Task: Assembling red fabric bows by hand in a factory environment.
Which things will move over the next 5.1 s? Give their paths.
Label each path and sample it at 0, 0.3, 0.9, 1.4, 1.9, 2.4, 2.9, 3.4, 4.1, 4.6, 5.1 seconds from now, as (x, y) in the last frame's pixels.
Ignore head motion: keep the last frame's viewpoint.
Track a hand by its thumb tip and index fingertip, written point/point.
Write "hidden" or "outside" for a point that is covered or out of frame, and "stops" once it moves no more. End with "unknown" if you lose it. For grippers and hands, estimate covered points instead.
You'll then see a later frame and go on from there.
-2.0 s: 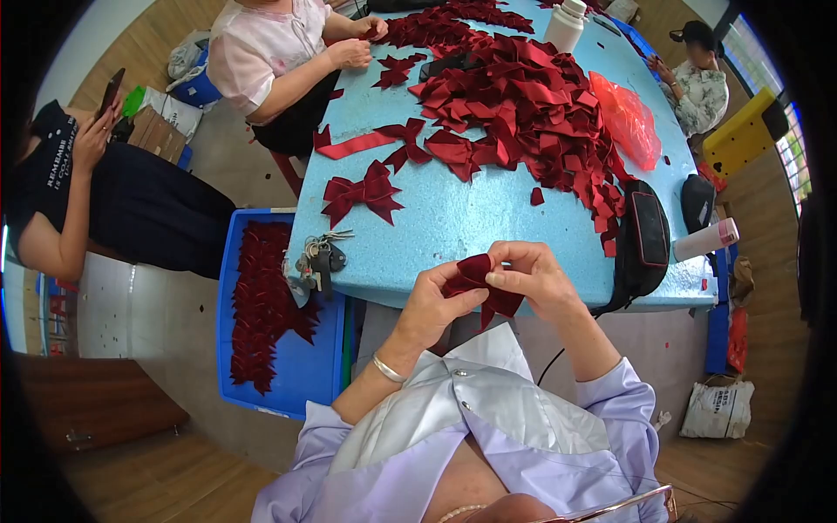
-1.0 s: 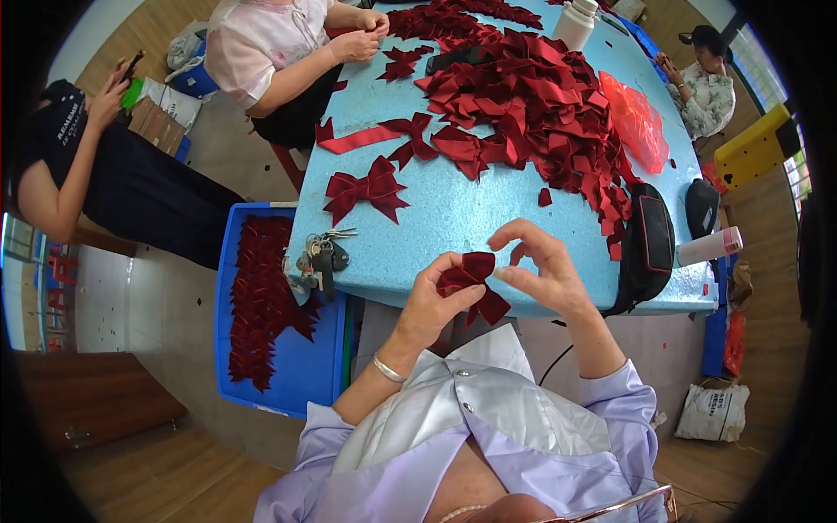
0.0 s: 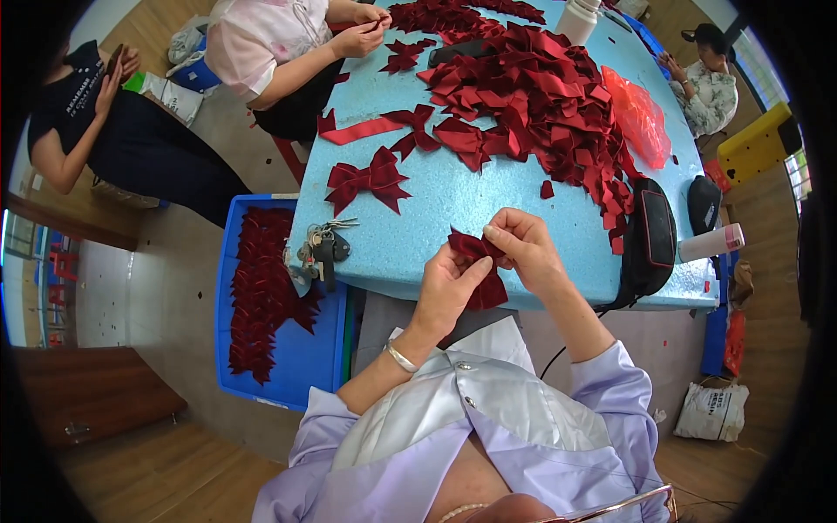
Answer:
left hand: (489, 261)/(488, 248) (481, 256)/(475, 235) (474, 254)/(478, 249) (473, 253)/(475, 251) (480, 259)/(480, 258) (477, 256)/(475, 254) (484, 262)/(483, 261) (485, 265)/(486, 261) (496, 274)/(490, 246) (493, 279)/(483, 255) (493, 278)/(486, 257)
right hand: (488, 230)/(494, 241) (508, 236)/(503, 226) (504, 256)/(495, 235) (500, 258)/(491, 243) (501, 262)/(505, 266) (497, 264)/(498, 258) (499, 271)/(500, 271) (508, 266)/(499, 258) (512, 258)/(499, 241) (504, 271)/(508, 265) (513, 263)/(513, 255)

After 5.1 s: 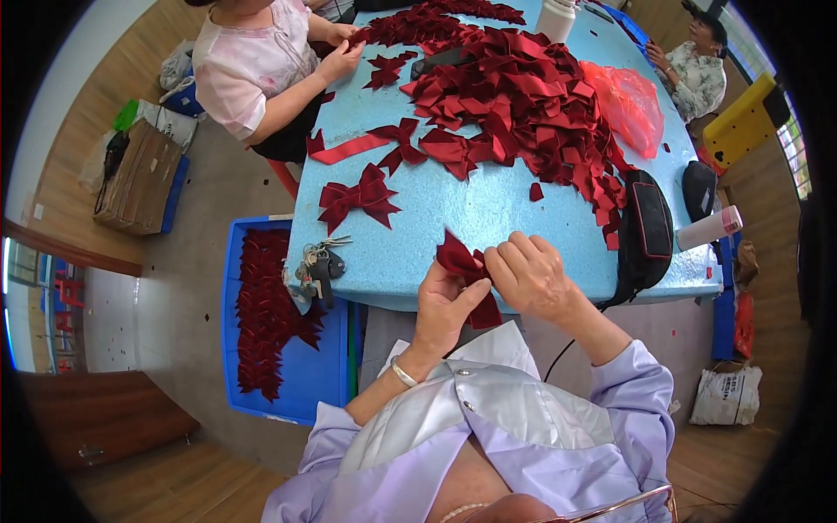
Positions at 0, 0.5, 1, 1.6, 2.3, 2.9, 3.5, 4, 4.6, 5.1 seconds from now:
dark red velvet ribbon bow: (469, 273) (474, 285) (484, 273) (485, 267) (481, 264) (485, 259) (485, 262) (484, 267) (493, 270) (495, 269)
left hand: (482, 283)/(473, 264) (487, 292)/(478, 283) (489, 284)/(475, 266) (493, 293)/(482, 267) (487, 296)/(479, 274) (478, 284)/(476, 287) (479, 288)/(479, 285) (475, 299)/(476, 297) (493, 290)/(499, 271) (484, 294)/(494, 271)
right hand: (501, 267)/(500, 260) (497, 271)/(504, 272) (518, 251)/(517, 239) (497, 255)/(496, 252) (491, 266)/(491, 263) (492, 260)/(487, 254) (492, 262)/(484, 249) (489, 274)/(491, 261) (522, 274)/(522, 253) (519, 288)/(528, 277)

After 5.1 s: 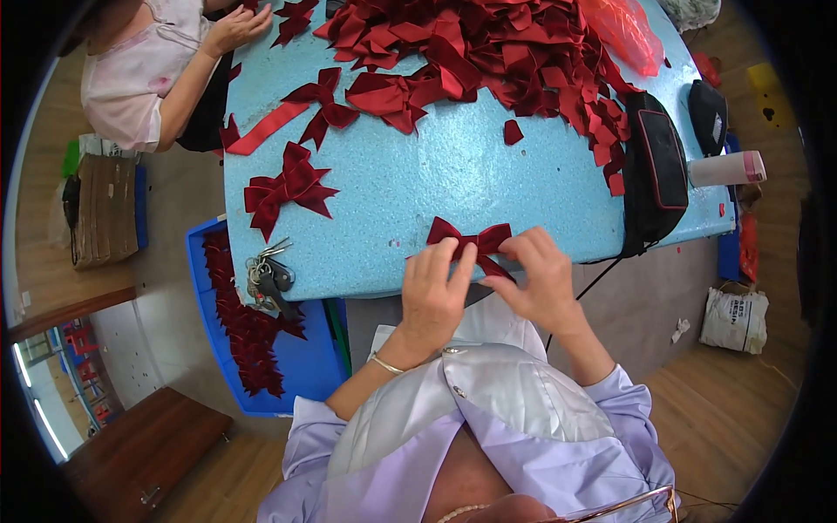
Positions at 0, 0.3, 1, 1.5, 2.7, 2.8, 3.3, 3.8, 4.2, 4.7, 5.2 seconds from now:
dark red velvet ribbon bow: (469, 243) (479, 241) (483, 243) (471, 244) (443, 259) (445, 262) (476, 282) (471, 289) (473, 288) (472, 278) (453, 250)
left hand: (460, 274)/(469, 248) (465, 263)/(477, 241) (467, 261)/(474, 249) (445, 276)/(448, 264) (455, 269)/(447, 252) (464, 271)/(457, 252) (478, 281)/(474, 272) (471, 282)/(464, 265) (475, 284)/(471, 271) (466, 277)/(461, 267) (440, 262)/(437, 242)
right hand: (502, 264)/(513, 252) (495, 270)/(503, 259) (505, 277)/(499, 269) (504, 272)/(487, 253) (467, 255)/(462, 244) (468, 260)/(467, 247) (464, 269)/(459, 245) (465, 265)/(465, 240) (453, 259)/(461, 254) (451, 242)/(459, 247) (483, 258)/(474, 241)

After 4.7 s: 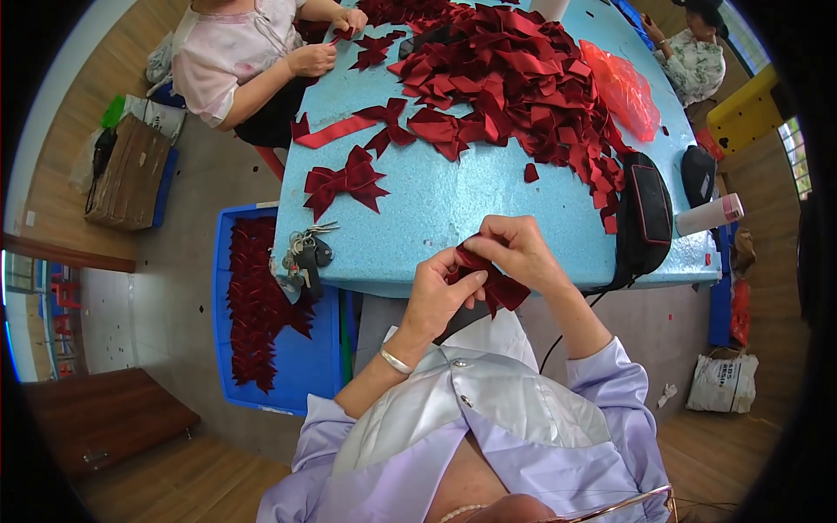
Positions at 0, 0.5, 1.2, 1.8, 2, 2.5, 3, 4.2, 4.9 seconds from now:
dark red velvet ribbon bow: (489, 276) (479, 247) (481, 247) (485, 250) (485, 251) (489, 263) (487, 259) (480, 250) (498, 278)
left hand: (484, 275)/(481, 267) (468, 253)/(466, 239) (463, 260)/(464, 239) (457, 255)/(467, 249) (457, 255)/(467, 250) (463, 260)/(471, 258) (463, 259)/(470, 258) (458, 251)/(464, 248) (465, 275)/(473, 275)
right hand: (477, 241)/(481, 249) (501, 257)/(495, 243) (505, 247)/(494, 243) (508, 252)/(497, 246) (510, 254)/(497, 249) (511, 263)/(500, 260) (509, 256)/(497, 252) (495, 257)/(492, 244) (515, 276)/(507, 279)

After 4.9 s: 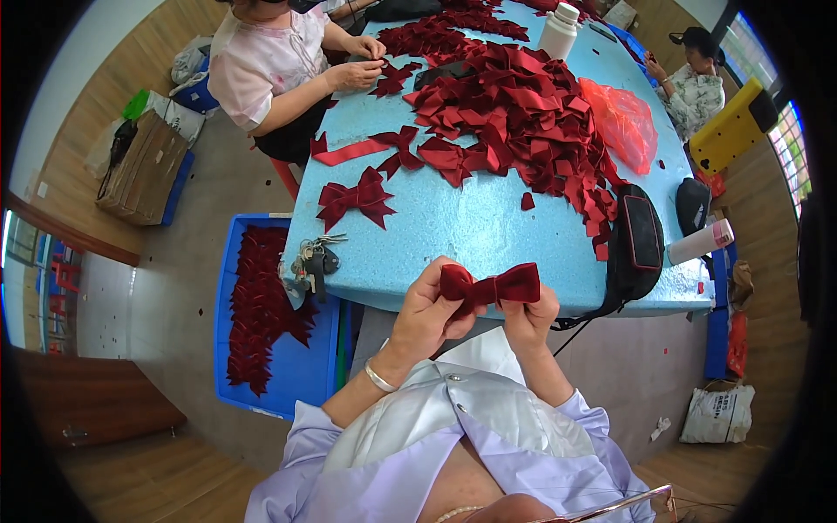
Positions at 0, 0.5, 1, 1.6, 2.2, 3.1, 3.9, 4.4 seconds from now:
dark red velvet ribbon bow: (488, 289) (484, 302) (487, 318) (494, 307) (480, 288) (469, 273) (466, 279) (475, 283)
left hand: (458, 283)/(465, 285) (460, 297)/(462, 294) (473, 319)/(467, 310) (479, 303)/(477, 294) (465, 285)/(468, 278) (456, 286)/(465, 282) (455, 281)/(458, 270) (460, 279)/(460, 278)
right hand: (504, 288)/(497, 291) (499, 298)/(501, 292) (499, 316)/(504, 301) (504, 311)/(507, 299) (496, 287)/(490, 286) (488, 275)/(486, 277) (488, 273)/(483, 278) (494, 285)/(486, 286)

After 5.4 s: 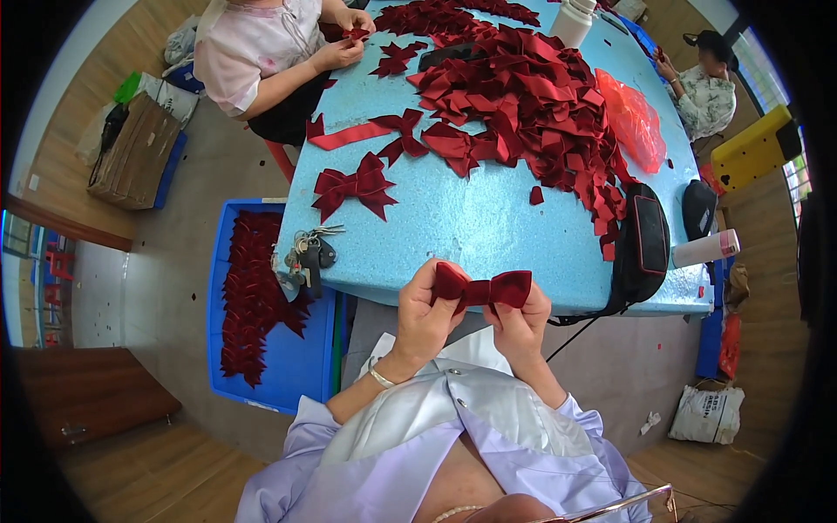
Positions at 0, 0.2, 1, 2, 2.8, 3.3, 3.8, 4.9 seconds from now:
dark red velvet ribbon bow: (480, 290) (480, 292) (483, 291) (488, 303) (485, 304) (482, 310) (478, 314) (469, 300)
left hand: (464, 281)/(465, 284) (454, 279)/(460, 283) (465, 281)/(470, 281) (472, 301)/(471, 295) (462, 296)/(464, 293) (465, 298)/(466, 300) (461, 295)/(459, 298) (453, 278)/(452, 284)
right hand: (494, 293)/(492, 294) (504, 296)/(497, 296) (501, 294)/(496, 291) (496, 313)/(495, 303) (496, 312)/(495, 308) (491, 312)/(488, 310) (496, 317)/(490, 322) (492, 308)/(488, 317)

